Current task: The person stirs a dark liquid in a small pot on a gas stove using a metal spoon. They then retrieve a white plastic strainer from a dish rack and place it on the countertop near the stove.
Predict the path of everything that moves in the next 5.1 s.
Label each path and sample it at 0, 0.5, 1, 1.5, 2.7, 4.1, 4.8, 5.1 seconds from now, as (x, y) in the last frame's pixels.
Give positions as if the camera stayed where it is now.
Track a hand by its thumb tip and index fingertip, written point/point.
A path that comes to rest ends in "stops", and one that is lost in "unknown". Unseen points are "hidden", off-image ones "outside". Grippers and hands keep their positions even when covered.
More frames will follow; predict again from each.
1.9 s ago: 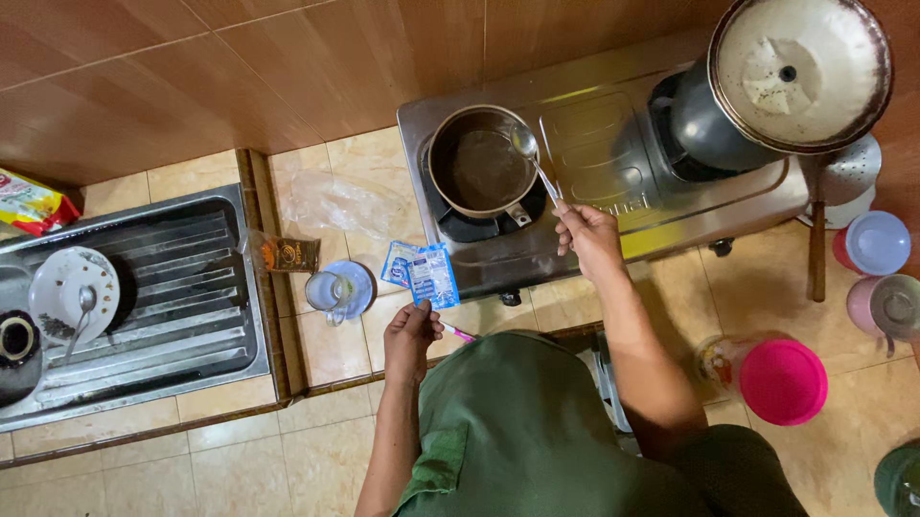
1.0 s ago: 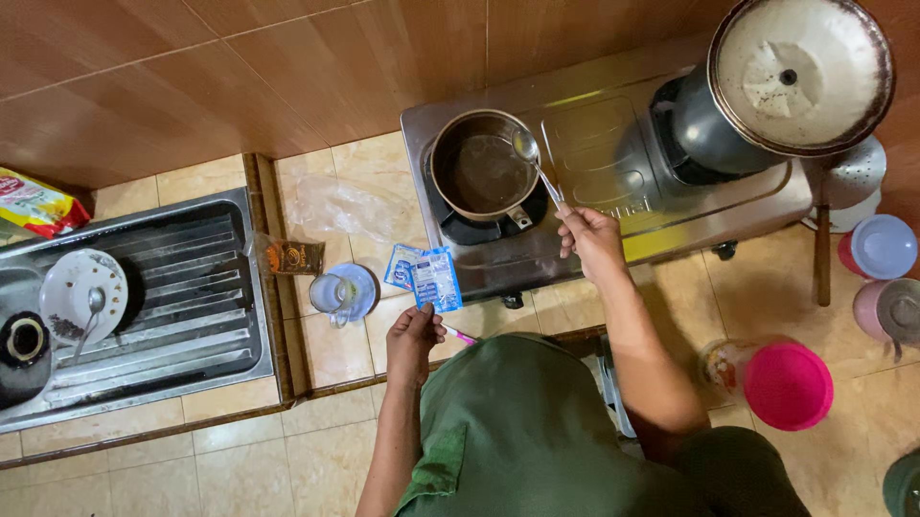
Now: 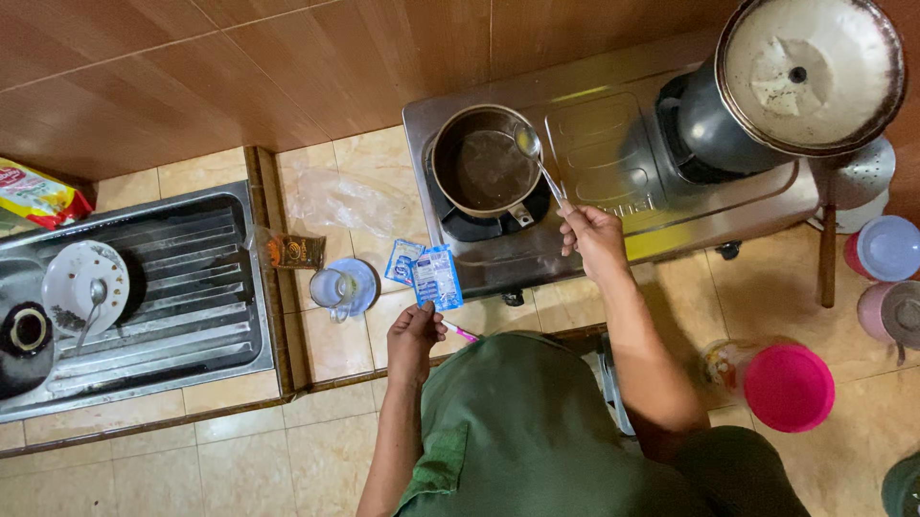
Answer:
blue sachet with white label: (437, 280) (439, 280) (444, 282) (449, 281) (457, 279) stops
left hand: (426, 305)/(430, 311) (430, 306)/(434, 312) (435, 309)/(440, 314) (442, 307)/(447, 312) (450, 305)/(456, 308) (446, 300)/(451, 307) stops

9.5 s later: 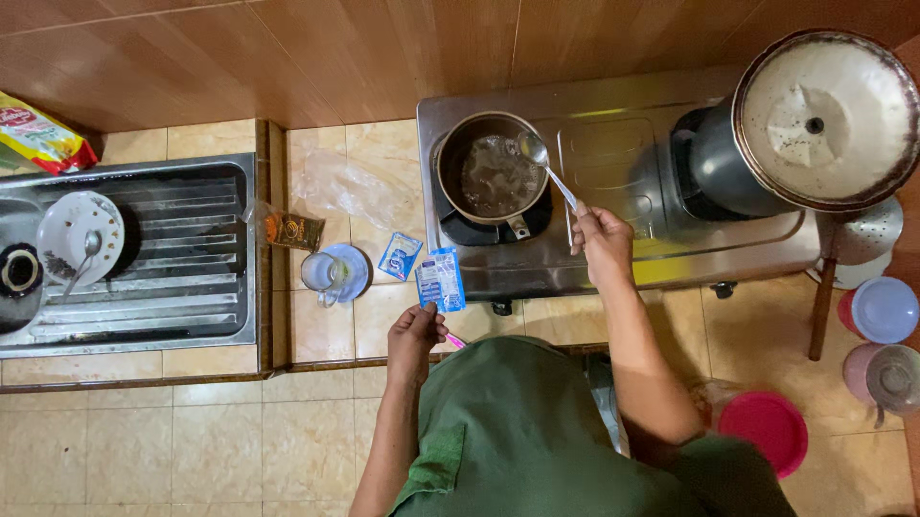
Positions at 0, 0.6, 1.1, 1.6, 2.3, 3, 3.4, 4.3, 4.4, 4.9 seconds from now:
metal spoon: (555, 178) (556, 177) (555, 176) (556, 177) (570, 168) (596, 166) stops
right hand: (579, 207)/(574, 214) (581, 206)/(575, 212) (581, 206)/(575, 212) (582, 205)/(577, 214) (594, 202)/(586, 208) (615, 205)/(606, 210) stops

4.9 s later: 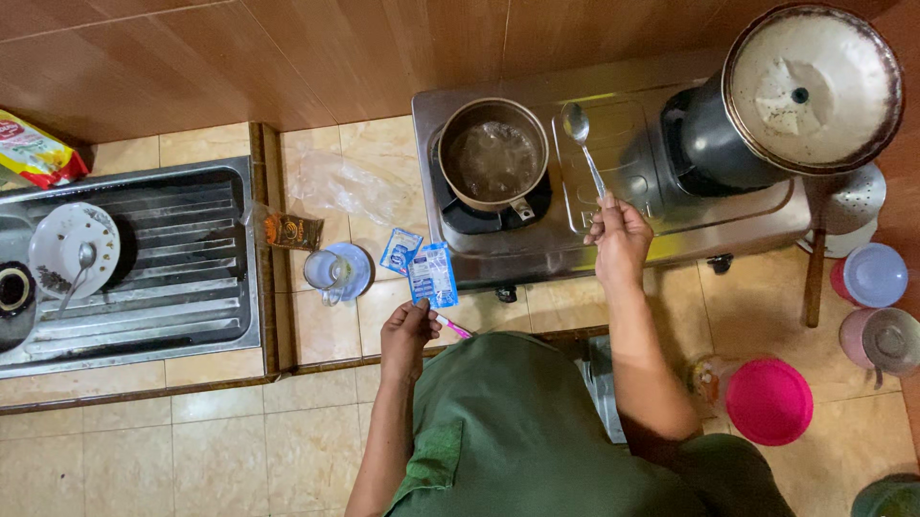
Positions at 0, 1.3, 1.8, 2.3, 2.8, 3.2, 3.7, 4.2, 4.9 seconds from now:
metal spoon: (589, 158) (579, 161) (562, 134) (539, 118) (520, 121) (516, 124) (527, 147) (516, 173) (526, 132)
right hand: (609, 199)/(598, 202) (601, 197)/(595, 192) (592, 150)/(591, 142) (567, 127)/(563, 123) (538, 123)/(539, 120) (542, 125)/(536, 124) (554, 146)/(556, 150) (541, 171)/(540, 170) (542, 131)/(540, 134)

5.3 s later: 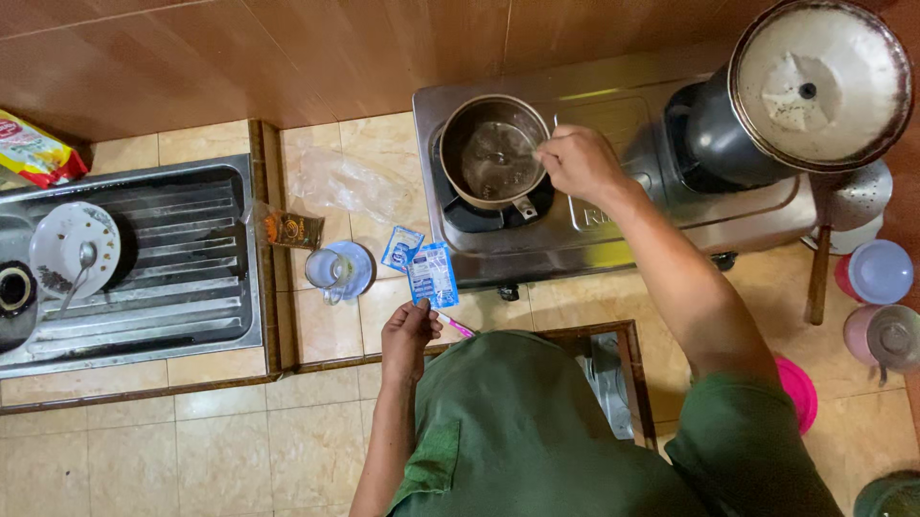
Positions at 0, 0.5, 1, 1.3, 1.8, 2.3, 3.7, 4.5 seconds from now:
metal spoon: (517, 157) (519, 164) (516, 131) (501, 137) (506, 171) (533, 129) (521, 145) (522, 140)
right hand: (540, 156)/(538, 155) (548, 166)/(541, 164) (532, 139)/(542, 152) (515, 144)/(513, 150) (529, 178)/(526, 177) (557, 132)/(554, 128) (542, 149)/(538, 150) (547, 137)/(542, 138)

